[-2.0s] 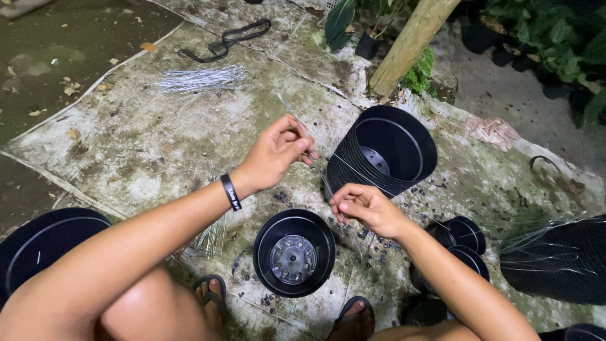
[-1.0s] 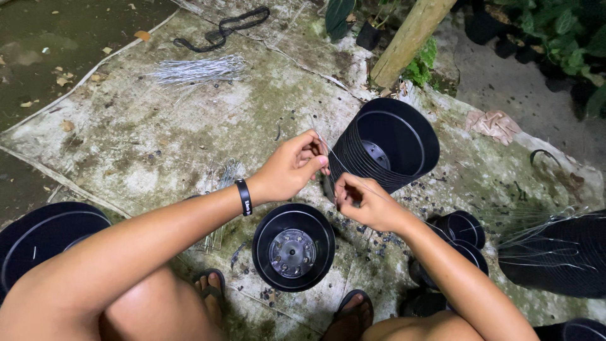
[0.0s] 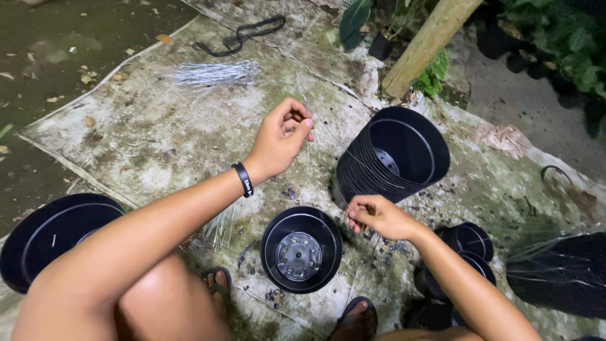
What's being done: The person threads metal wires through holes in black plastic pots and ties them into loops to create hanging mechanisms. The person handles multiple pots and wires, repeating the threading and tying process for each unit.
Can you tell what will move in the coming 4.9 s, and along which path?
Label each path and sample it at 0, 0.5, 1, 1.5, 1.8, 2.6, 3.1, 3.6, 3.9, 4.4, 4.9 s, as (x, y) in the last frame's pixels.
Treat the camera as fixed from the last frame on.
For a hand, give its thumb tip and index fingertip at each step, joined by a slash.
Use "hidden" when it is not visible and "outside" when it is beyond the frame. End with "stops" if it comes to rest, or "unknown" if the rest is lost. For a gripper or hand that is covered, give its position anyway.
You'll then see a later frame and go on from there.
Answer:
metal wire hanger with loop: (327, 169) (331, 159) (331, 162) (366, 187) (370, 194) (373, 193) (360, 190) (353, 191) (353, 190) (353, 189) (352, 194)
left hand: (310, 124)/(306, 120) (312, 123)/(310, 124) (316, 125)/(315, 126) (356, 177)/(357, 178) (361, 189)/(365, 190) (360, 189)/(365, 188) (358, 177)/(360, 176) (354, 178)/(366, 166) (353, 179)/(367, 167) (352, 183)/(360, 173) (343, 190)/(348, 190)
right hand: (351, 213)/(348, 219) (355, 216)/(356, 225) (353, 223)/(348, 236) (375, 201)/(374, 187) (372, 206)/(371, 199) (377, 204)/(377, 197) (357, 203)/(363, 193) (355, 207)/(355, 211) (361, 206)/(364, 212) (357, 199)/(359, 206) (357, 205)/(361, 221)

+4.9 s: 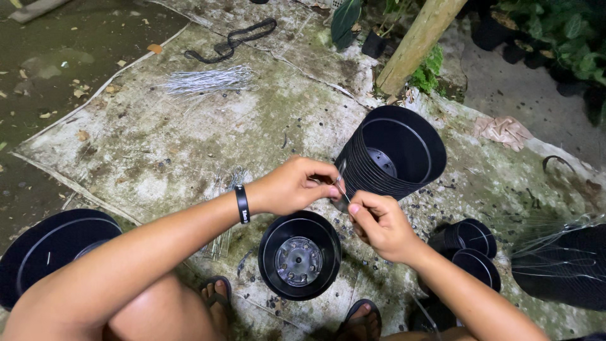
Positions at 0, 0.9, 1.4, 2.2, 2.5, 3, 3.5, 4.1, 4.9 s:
metal wire hanger with loop: (345, 196) (342, 185) (341, 186) (339, 193) (342, 196) (341, 190) (336, 203) (336, 210) (336, 199)
left hand: (335, 192)/(340, 192) (334, 170)/(334, 177) (335, 170)/(340, 153) (336, 177)/(340, 167) (332, 196)/(346, 172) (335, 193)/(343, 167) (331, 194)/(337, 182) (332, 212)/(342, 202) (331, 200)/(335, 194)
right hand: (351, 207)/(355, 222) (356, 198)/(354, 203) (352, 195)/(355, 202) (363, 198)/(362, 203) (366, 204)/(365, 209) (360, 205)/(359, 216) (342, 222)/(334, 222) (348, 227)/(347, 227) (342, 208)/(338, 210)

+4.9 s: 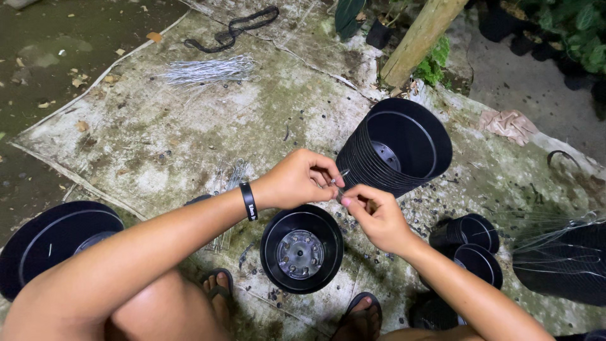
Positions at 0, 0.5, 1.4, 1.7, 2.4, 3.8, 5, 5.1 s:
metal wire hanger with loop: (339, 194) (339, 184) (343, 193) (344, 191) (339, 216) (335, 213) (336, 188) (332, 188)
left hand: (334, 196)/(338, 189) (340, 180)/(340, 178) (340, 195)/(336, 189) (342, 192)/(337, 187) (340, 224)/(335, 227) (327, 230)/(327, 223) (332, 184)/(338, 185) (331, 177)/(337, 176)
right hand: (344, 203)/(341, 205) (350, 195)/(344, 196) (352, 202)/(354, 191) (355, 189)/(357, 190) (360, 216)/(349, 205) (344, 230)/(347, 225) (355, 191)/(366, 182) (350, 198)/(359, 189)

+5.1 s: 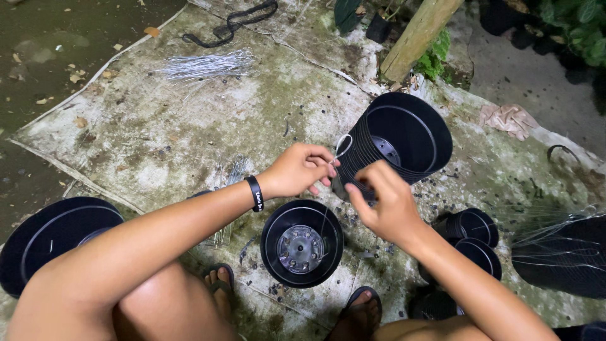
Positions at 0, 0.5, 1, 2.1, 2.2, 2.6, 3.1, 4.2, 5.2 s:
metal wire hanger with loop: (330, 180) (335, 180) (335, 174) (344, 167) (344, 167) (346, 169) (337, 175) (338, 149) (304, 123)
left hand: (329, 168)/(336, 168) (323, 148)/(327, 147) (323, 147)/(328, 142) (324, 155)/(332, 147) (324, 154)/(331, 148) (324, 159)/(333, 153) (328, 146)/(331, 140) (317, 125)/(318, 120) (264, 94)/(269, 94)
right hand: (349, 189)/(358, 179) (338, 194)/(341, 186) (347, 191)/(349, 195) (363, 181)/(366, 182) (361, 182)/(364, 182) (367, 180)/(369, 178) (342, 193)/(343, 197) (310, 208)/(316, 214) (418, 152)/(417, 148)

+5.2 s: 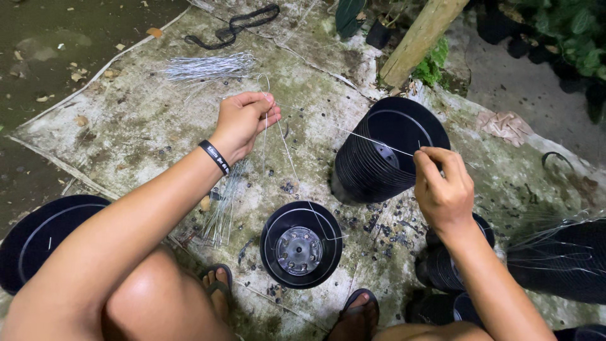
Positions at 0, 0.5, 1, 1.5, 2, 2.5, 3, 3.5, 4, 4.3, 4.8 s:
metal wire hanger with loop: (308, 128) (303, 101) (302, 106) (346, 163) (356, 172) (394, 160) (395, 157) (402, 155) (403, 105) (403, 89) (393, 76)
left hand: (269, 99)/(273, 99) (264, 69)/(264, 64) (266, 72)/(269, 67) (339, 159)/(343, 151) (347, 180)/(344, 172) (305, 177)/(303, 181) (298, 157)/(303, 155) (305, 167)/(308, 170) (288, 130)/(290, 130) (282, 122)/(286, 121) (270, 112)/(273, 111)
right hand: (419, 158)/(418, 154) (392, 176)/(387, 180) (375, 185)/(371, 188) (361, 185)/(358, 165) (375, 164)/(369, 167) (456, 152)/(449, 154) (466, 156)/(460, 160) (490, 149)/(481, 152) (401, 176)/(395, 167) (388, 192)/(383, 197) (399, 188)/(399, 194)

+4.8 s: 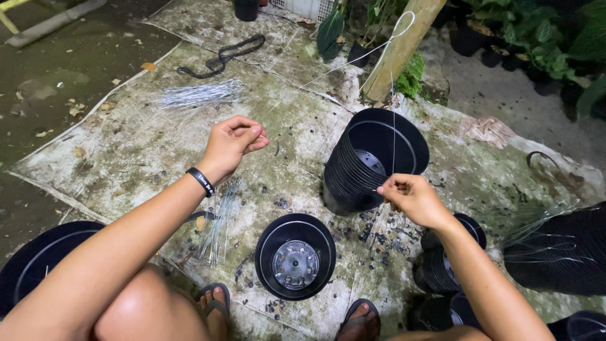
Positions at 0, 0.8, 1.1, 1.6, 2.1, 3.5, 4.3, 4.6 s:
metal wire hanger with loop: (365, 90) (358, 85) (369, 96) (361, 91) (353, 94) (354, 87) (341, 84) (333, 68)
single black plastic pot: (294, 257) (294, 257) (294, 257) (294, 242) (294, 227) (293, 237) (303, 233) (306, 228)
left hand: (256, 128)/(259, 127) (255, 130)/(265, 128) (274, 234)/(272, 217) (268, 217)/(265, 214) (259, 222)/(258, 214) (309, 208)/(310, 204) (304, 219)/(298, 201) (309, 212)/(310, 208)
right hand: (381, 191)/(382, 197) (385, 180)/(380, 183) (384, 173)/(379, 177) (375, 176)/(371, 181) (376, 174)/(372, 178) (374, 172)/(371, 176) (365, 177)/(360, 179) (358, 179)/(351, 177)

